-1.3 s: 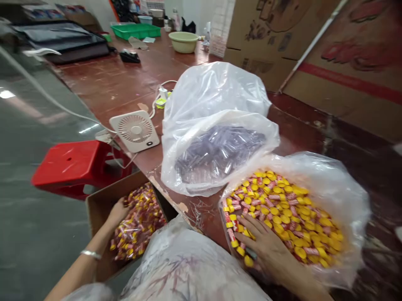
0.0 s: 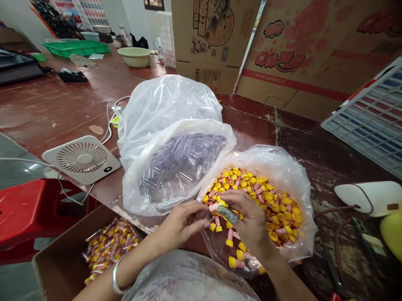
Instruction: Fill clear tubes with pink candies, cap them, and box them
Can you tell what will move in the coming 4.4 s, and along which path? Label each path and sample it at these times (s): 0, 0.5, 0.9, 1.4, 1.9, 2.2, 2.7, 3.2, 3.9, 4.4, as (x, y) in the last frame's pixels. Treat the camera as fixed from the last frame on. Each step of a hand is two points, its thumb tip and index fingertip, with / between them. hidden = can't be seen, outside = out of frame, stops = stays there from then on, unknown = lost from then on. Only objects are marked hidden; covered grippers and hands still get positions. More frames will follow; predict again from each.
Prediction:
clear plastic tube: (204, 212) (212, 221) hidden hidden hidden hidden hidden hidden hidden hidden
pink candy with yellow cap: (217, 206) (213, 211) (187, 176) (188, 212) (195, 216) (198, 217) (189, 209) (180, 201) (185, 222) (200, 255)
pink candy with yellow cap: hidden hidden hidden (221, 216) (210, 211) (207, 217) (179, 173) (191, 201) (196, 217) (214, 255)
clear plastic tube: hidden hidden hidden hidden hidden hidden hidden (197, 209) (207, 221) (224, 245)
pink candy with yellow cap: hidden hidden hidden hidden hidden hidden hidden (222, 207) (218, 211) (218, 216)
left hand: (210, 221)/(211, 214) (219, 219)/(217, 216) (184, 178)/(191, 176) (199, 216)/(202, 208) (215, 221)/(212, 226) (215, 230)/(210, 226) (175, 176)/(175, 175) (197, 213)/(185, 212) (209, 224)/(210, 214) (211, 248)/(225, 238)
right hand: (222, 209)/(220, 202) (213, 221)/(206, 203) (236, 223)/(224, 219) (237, 217)/(222, 212) (217, 226)/(211, 206) (211, 227)/(205, 209) (227, 233)/(211, 223) (229, 213)/(225, 202) (222, 209)/(219, 202) (219, 213)/(217, 206)

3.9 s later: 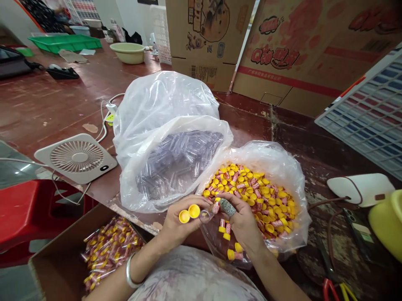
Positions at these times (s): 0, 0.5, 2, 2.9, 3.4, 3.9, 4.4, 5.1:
pink candy with yellow cap: (184, 217) (199, 248) hidden hidden hidden hidden hidden hidden
pink candy with yellow cap: (194, 212) (213, 247) hidden hidden hidden hidden hidden hidden
clear plastic tube: (205, 215) (222, 237) hidden hidden hidden hidden hidden hidden
pink candy with yellow cap: hidden hidden hidden (203, 208) (187, 194) (173, 190) (193, 210) (155, 188)
pink candy with yellow cap: hidden hidden hidden hidden hidden hidden (206, 208) (185, 197)
left hand: (207, 218)/(208, 208) (210, 240)/(223, 230) (147, 219)/(149, 223) (207, 217)/(206, 218) (188, 197)/(194, 194) (179, 191)/(183, 187) (211, 216)/(208, 222) (148, 183)/(152, 188)
right hand: (220, 203)/(217, 197) (217, 207)/(215, 201) (229, 226)/(215, 222) (209, 216)/(200, 200) (217, 219)/(212, 195) (232, 227)/(218, 215) (210, 221)/(201, 202) (216, 223)/(204, 216)

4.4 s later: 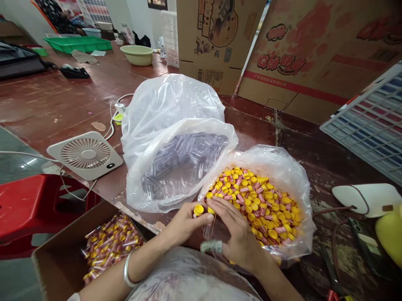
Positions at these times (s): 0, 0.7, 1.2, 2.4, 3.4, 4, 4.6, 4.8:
pink candy with yellow cap: (199, 211) (159, 187) (169, 193) (193, 213) hidden hidden hidden hidden
pink candy with yellow cap: (211, 210) (190, 198) (178, 190) (201, 209) hidden hidden hidden hidden
clear plastic tube: hidden hidden (186, 196) (210, 212) hidden hidden hidden hidden
clear plastic tube: hidden hidden hidden hidden hidden (186, 186) (205, 207) (212, 212)
pink candy with yellow cap: hidden hidden hidden hidden hidden (239, 204) (219, 204) (218, 206)
left hand: (216, 218)/(213, 224) (154, 182)/(156, 187) (188, 195)/(183, 198) (214, 213)/(211, 211) (151, 224)/(147, 232) (193, 188)/(193, 183) (214, 212)/(211, 201) (222, 217)/(223, 215)
right hand: (215, 223)/(207, 203) (219, 225)/(207, 217) (232, 233)/(212, 221) (215, 229)/(207, 200) (252, 212)/(243, 199) (243, 205)/(242, 195) (228, 204)/(225, 194) (222, 206)/(217, 196)

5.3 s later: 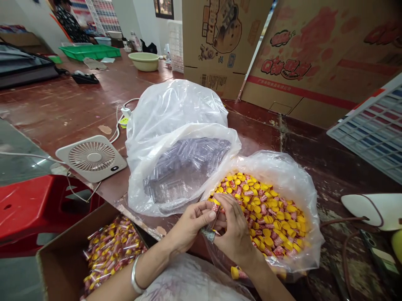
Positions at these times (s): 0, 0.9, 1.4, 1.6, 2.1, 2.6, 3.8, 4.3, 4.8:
pink candy with yellow cap: (215, 205) (176, 184) (183, 208) (196, 218) (202, 213) hidden (201, 207) hidden hidden
clear plastic tube: hidden hidden (199, 206) (211, 214) (214, 220) hidden hidden hidden hidden
pink candy with yellow cap: hidden hidden (226, 211) (228, 208) (217, 209) (220, 165) (213, 203) hidden hidden
left hand: (219, 214)/(220, 213) (175, 183)/(176, 183) (201, 211)/(206, 202) (213, 224)/(219, 213) (222, 224)/(218, 222) (214, 168)/(220, 168) (224, 218)/(222, 214) unknown
right hand: (212, 217)/(215, 196) (243, 228)/(231, 222) (232, 214)/(233, 215) (234, 214)/(234, 204) (219, 225)/(214, 203) (253, 218)/(248, 199) (219, 222)/(222, 200) (249, 233)/(239, 219) (242, 233)/(225, 225)

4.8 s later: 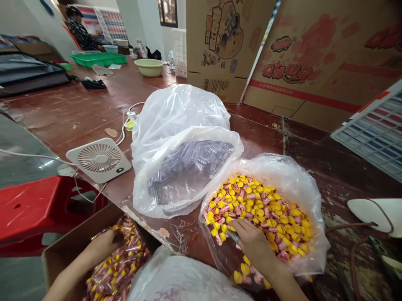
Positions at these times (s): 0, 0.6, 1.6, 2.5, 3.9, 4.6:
pink candy with yellow cap: hidden hidden (220, 211) (176, 184) (179, 193) (200, 214)
pink candy with yellow cap: hidden hidden hidden (225, 206) hidden (209, 217)
left hand: (136, 240)/(126, 245) (197, 157)/(204, 153) (229, 223)/(226, 216) (173, 186)/(182, 182) (174, 189)/(181, 193) (221, 231)/(217, 229)
right hand: (245, 235)/(227, 227) (247, 236)/(229, 222) (217, 222)/(214, 204) (235, 216)/(226, 204) (232, 228)/(221, 226) (220, 227)/(216, 213)

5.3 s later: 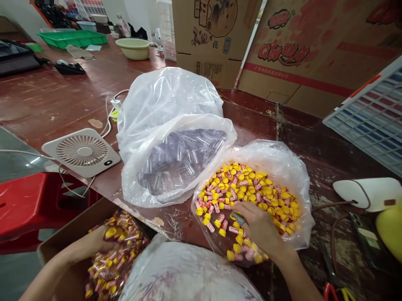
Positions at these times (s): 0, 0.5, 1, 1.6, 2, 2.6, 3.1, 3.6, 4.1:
clear plastic tube: hidden hidden (175, 191) (210, 220) hidden hidden hidden hidden hidden
pink candy with yellow cap: hidden hidden (221, 206) (211, 207) (182, 177) (171, 194) (185, 198) (198, 208) (189, 177)
clear plastic tube: hidden hidden hidden hidden hidden (177, 186) (199, 202) (209, 213) hidden
pink candy with yellow cap: hidden hidden hidden hidden hidden (216, 200) (225, 199) (214, 201) (195, 173)
right hand: (244, 216)/(228, 209) (225, 223)/(212, 223) (228, 212)/(228, 204) (214, 221)/(206, 202) (234, 218)/(220, 202) (221, 209)/(218, 199) (231, 206)/(228, 195) (216, 213)/(213, 193) (236, 202)/(231, 185)

